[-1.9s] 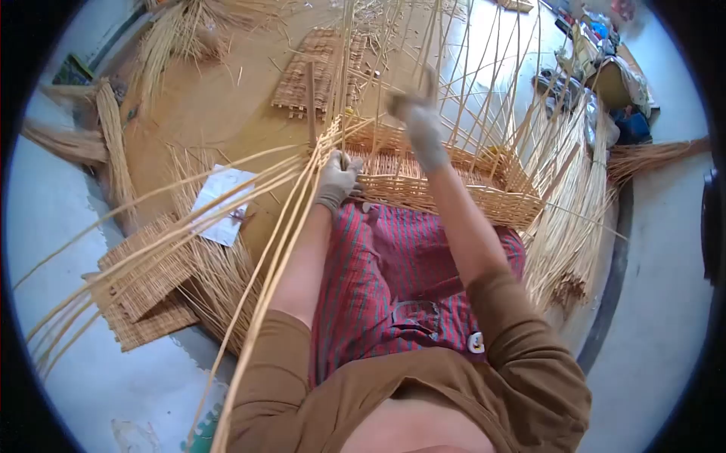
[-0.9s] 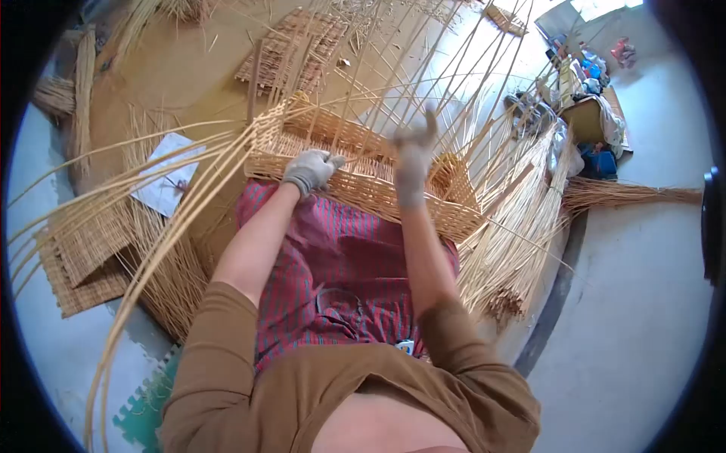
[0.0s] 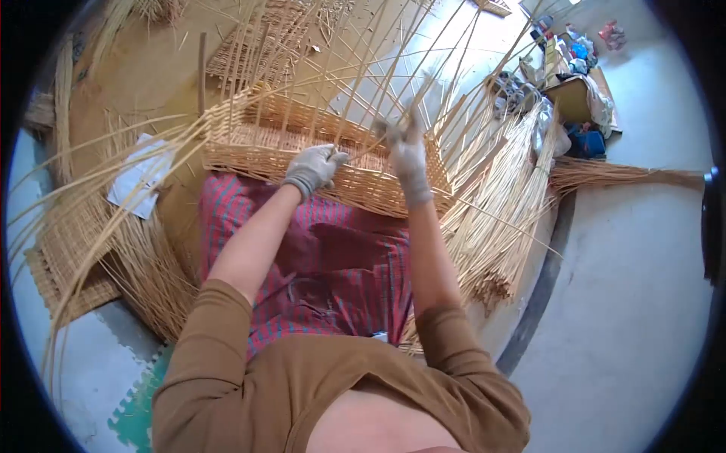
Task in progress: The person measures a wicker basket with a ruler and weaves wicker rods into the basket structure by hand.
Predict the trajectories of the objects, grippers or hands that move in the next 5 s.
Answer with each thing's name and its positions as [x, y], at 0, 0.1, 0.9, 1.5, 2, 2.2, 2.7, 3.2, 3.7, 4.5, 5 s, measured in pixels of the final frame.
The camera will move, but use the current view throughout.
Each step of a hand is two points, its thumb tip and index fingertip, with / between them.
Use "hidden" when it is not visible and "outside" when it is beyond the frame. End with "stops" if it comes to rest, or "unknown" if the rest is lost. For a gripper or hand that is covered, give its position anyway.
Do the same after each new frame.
rectangular wicker basket: [327, 153] [328, 158] [331, 159] [340, 167] [334, 162] [332, 156] [325, 162] [325, 162] [325, 162] [316, 152] [325, 158]
long thin wicker rod: [391, 130] [417, 132] [453, 204] [481, 214] [481, 219] hidden hidden hidden hidden hidden hidden
long thin wicker rod: hidden hidden hidden hidden hidden hidden [165, 232] [151, 256] [306, 160] [351, 130] [272, 60]
left hand: [348, 154]/[337, 166] [348, 155]/[337, 164] [379, 148]/[367, 137] [408, 178]/[406, 150] [419, 207]/[440, 195] [340, 216]/[348, 201] [166, 162]/[170, 162] [179, 175]/[177, 151] [177, 138]/[191, 127] [234, 147]/[223, 123] [233, 146]/[220, 134]
right hand: [380, 125]/[401, 100] [374, 142]/[385, 116] [437, 188]/[439, 185] [479, 204]/[482, 201] [467, 196]/[471, 189] [468, 189]/[477, 185] [176, 252]/[162, 233] [156, 294]/[154, 275] [324, 139]/[306, 159] [297, 133]/[299, 127] [268, 60]/[296, 30]

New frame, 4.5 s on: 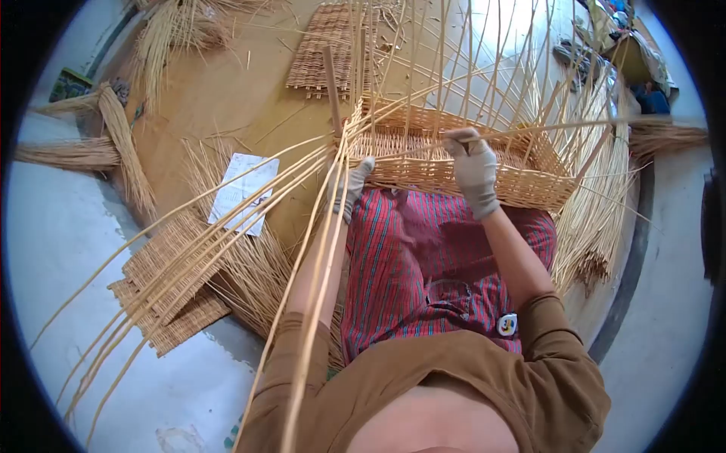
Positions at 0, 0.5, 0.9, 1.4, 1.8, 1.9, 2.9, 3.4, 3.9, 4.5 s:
rectangular wicker basket: [454, 154] [457, 158] [456, 158] [464, 156] [461, 164] [457, 162] [467, 161] [465, 158] [465, 159] [450, 160]
long thin wicker rod: [493, 134] [391, 66] [501, 168] [445, 93] [508, 165] [516, 161] [563, 166] [532, 117] [580, 184] hidden
left hand: [375, 158]/[352, 133] [364, 155]/[343, 145] [354, 166]/[344, 161] [411, 146]/[409, 154] [426, 135]/[406, 126] [421, 130]/[394, 118] [474, 136]/[450, 129] [508, 154]/[496, 164] [541, 170]/[531, 162] [459, 183]/[449, 154]
right hand: [442, 139]/[443, 133] [387, 67]/[407, 34] [486, 163]/[482, 159] [450, 100]/[453, 85] [498, 160]/[493, 160] [495, 157]/[490, 155] [532, 166]/[533, 161] [533, 108]/[547, 82] [581, 147]/[592, 131] [551, 171]/[552, 176]

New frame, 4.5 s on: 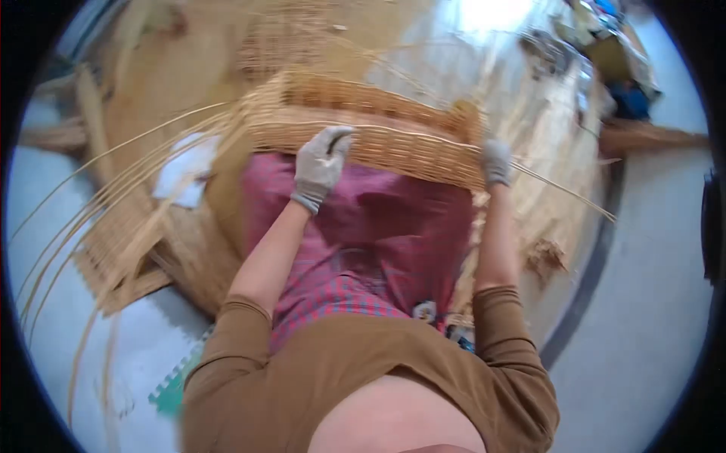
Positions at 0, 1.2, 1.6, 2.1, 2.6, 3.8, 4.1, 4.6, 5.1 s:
rectangular wicker basket: [369, 131] [356, 121] [366, 120] [355, 123] [362, 123] [369, 120] [371, 128] [395, 129] [406, 136]
long thin wicker rod: hidden [380, 107] [282, 45] [381, 97] [336, 56] [483, 152] [486, 107] [540, 179] [526, 182]
left hand: [351, 147]/[340, 117] [249, 149]/[252, 140] [289, 111]/[292, 106] [300, 111]/[288, 119] [339, 111]/[332, 125] [381, 117]/[379, 105] [434, 129]/[424, 121] [461, 155]/[477, 124] [498, 164]/[515, 144]
right hand: [482, 145]/[484, 151] [375, 102]/[379, 100] [301, 30]/[292, 4] [366, 104]/[360, 103] [349, 56]/[355, 24] [477, 147]/[476, 140] [491, 108]/[496, 92] [531, 155]/[533, 150] [563, 165]/[566, 154]

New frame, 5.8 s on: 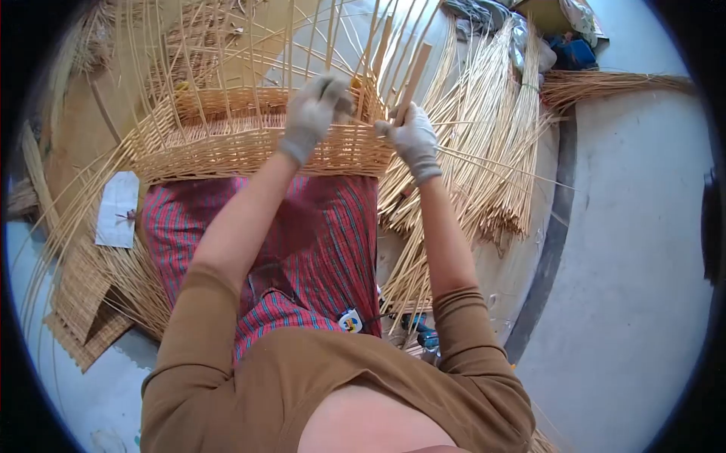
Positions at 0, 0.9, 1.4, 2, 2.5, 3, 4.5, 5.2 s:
rectangular wicker basket: [263, 134] [255, 143] [249, 137] [186, 146] [186, 146] [175, 142] [212, 149] [215, 146]
long thin wicker rod: hidden hidden hidden [115, 214] [117, 254] [235, 117] [175, 128] [183, 114]
left hand: [347, 83]/[350, 86] [329, 134]/[337, 117] [280, 162]/[282, 139] [116, 196]/[120, 191] [84, 177]/[88, 157] [117, 177]/[123, 172] [159, 148]/[155, 142] [154, 144]/[160, 145]
right hand: [372, 126]/[395, 117] [355, 132]/[388, 125] [373, 140]/[394, 120] [108, 227]/[113, 217] [117, 252]/[128, 250] [203, 127]/[205, 119] [143, 174]/[137, 148] [148, 137]/[136, 114]

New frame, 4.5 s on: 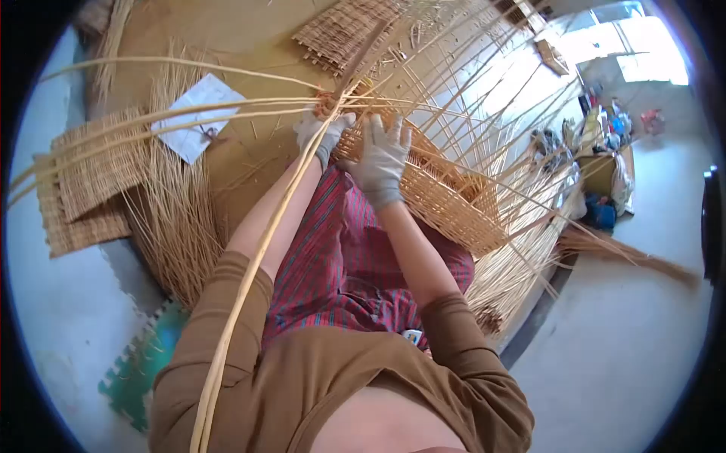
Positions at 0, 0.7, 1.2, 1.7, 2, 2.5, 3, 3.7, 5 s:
rectangular wicker basket: [417, 179] [412, 174] [420, 174] [417, 171] [418, 171] [423, 177] [425, 172] [426, 179] [433, 176]
long thin wicker rod: [437, 156] [428, 141] [377, 170] [437, 115] [458, 188] [477, 212] [497, 230] [523, 223] hidden
left hand: [343, 121]/[336, 110] [339, 113]/[335, 115] [325, 120]/[326, 115] [383, 142]/[376, 145] [391, 142]/[383, 139] [418, 153]/[413, 141] [432, 175]/[434, 155] [473, 229]/[499, 212] [321, 133]/[309, 127]
right hand: [355, 146]/[373, 122] [366, 114]/[380, 88] [372, 166]/[374, 152] [454, 124]/[471, 107] [458, 171]/[460, 161] [463, 192]/[466, 192] [491, 218]/[488, 213] [530, 211]/[538, 204] [385, 76]/[377, 87]

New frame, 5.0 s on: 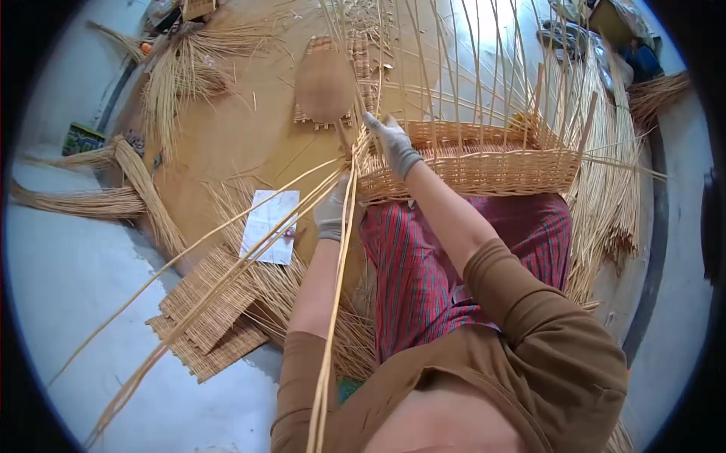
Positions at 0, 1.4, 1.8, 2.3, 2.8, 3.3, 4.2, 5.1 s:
long thin wicker rod: hidden hidden hidden [353, 108] [462, 152] [478, 134] [489, 154] [420, 93]
left hand: [360, 188]/[349, 188] [366, 194]/[348, 176] [374, 194]/[352, 175] [367, 193]/[349, 181] [359, 191]/[347, 183] [391, 177]/[375, 155] [392, 159]/[383, 163] [432, 151]/[430, 159]
right hand: [366, 112]/[374, 120] [359, 115]/[376, 90] [360, 116]/[395, 111] [343, 111]/[346, 118] [452, 149]/[443, 147] [458, 140]/[461, 139] [477, 144]/[480, 135] [445, 89]/[447, 70]

